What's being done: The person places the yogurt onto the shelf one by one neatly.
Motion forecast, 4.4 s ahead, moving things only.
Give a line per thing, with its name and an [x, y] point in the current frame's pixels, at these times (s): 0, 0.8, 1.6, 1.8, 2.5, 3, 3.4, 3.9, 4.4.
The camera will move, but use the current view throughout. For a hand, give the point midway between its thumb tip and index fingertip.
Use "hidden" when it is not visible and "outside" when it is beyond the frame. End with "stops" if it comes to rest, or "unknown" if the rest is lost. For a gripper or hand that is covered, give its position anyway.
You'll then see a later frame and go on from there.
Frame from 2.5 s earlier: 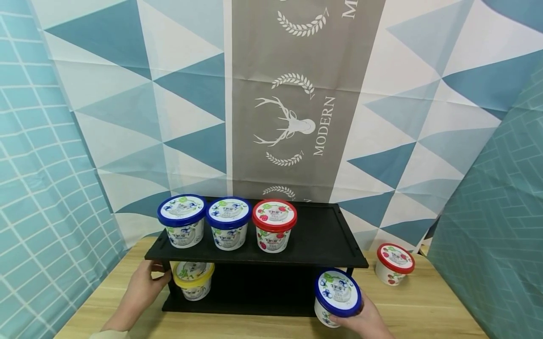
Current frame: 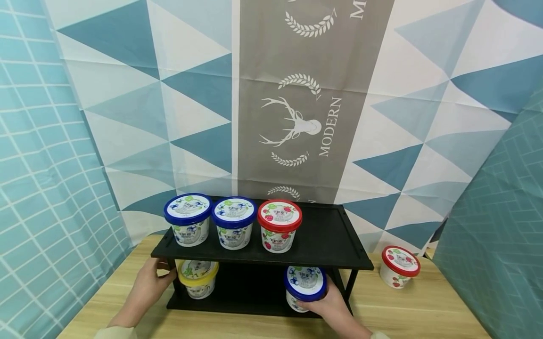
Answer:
blue-lidded yogurt cup: [305, 287] [294, 283] [283, 281] [280, 281] [269, 281] [263, 281] [261, 280] [258, 281] [253, 280]
right hand: [303, 287] [291, 283] [279, 280] [277, 279] [265, 279] [260, 280] [257, 279] [254, 280] [250, 278]

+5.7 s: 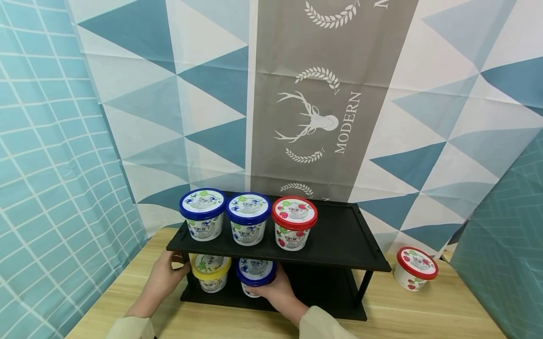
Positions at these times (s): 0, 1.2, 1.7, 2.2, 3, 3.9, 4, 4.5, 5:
right hand: [252, 273] [246, 273] [246, 274] [256, 275] [310, 281] [349, 283] [358, 284] [407, 288] [432, 290]

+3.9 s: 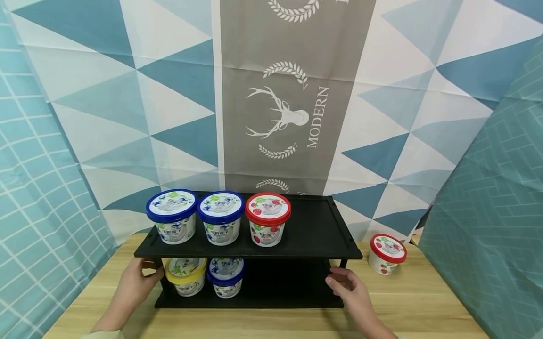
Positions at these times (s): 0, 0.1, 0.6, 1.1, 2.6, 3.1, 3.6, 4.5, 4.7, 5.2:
red-lidded yogurt cup: [386, 254] [386, 254] [386, 254] [386, 254] hidden hidden [390, 258] [400, 268] [401, 270] [400, 275]
right hand: [326, 274] [334, 274] [380, 274] [402, 273] unknown

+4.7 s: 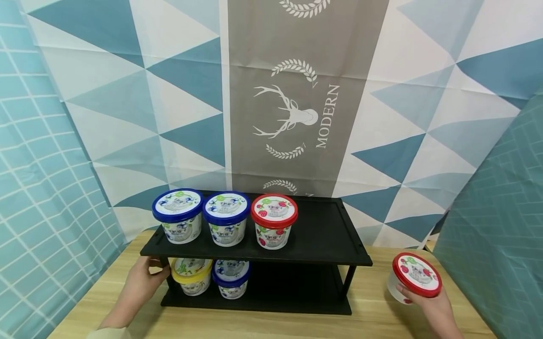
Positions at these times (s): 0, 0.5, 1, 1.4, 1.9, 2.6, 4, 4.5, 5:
red-lidded yogurt cup: [413, 279] [412, 284] [408, 288] [405, 290] [401, 293] [388, 297] hidden [359, 299] [354, 298]
right hand: [412, 279] [411, 287] [406, 291] [403, 294] [398, 296] [383, 300] unknown

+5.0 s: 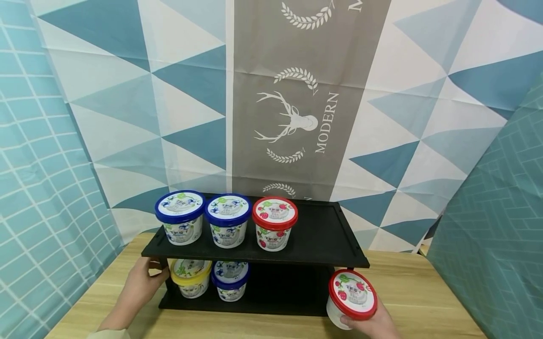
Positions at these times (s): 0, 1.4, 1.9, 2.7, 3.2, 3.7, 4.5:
red-lidded yogurt cup: [351, 299] [337, 294] [330, 292] [323, 289] [315, 286] [309, 285] [300, 283]
right hand: [345, 302] [331, 296] [327, 292] [317, 287] [310, 286] [305, 284] [296, 282]

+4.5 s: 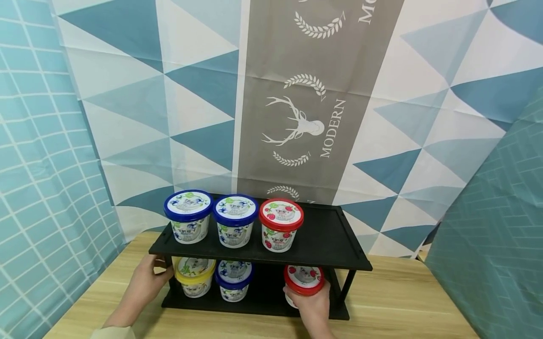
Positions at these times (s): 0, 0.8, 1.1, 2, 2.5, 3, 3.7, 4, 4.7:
red-lidded yogurt cup: [303, 284] [296, 283] [295, 283] [283, 282] [279, 280] [277, 281] stops
right hand: [298, 283] [290, 282] [290, 284] [277, 281] [274, 281] [272, 282] stops

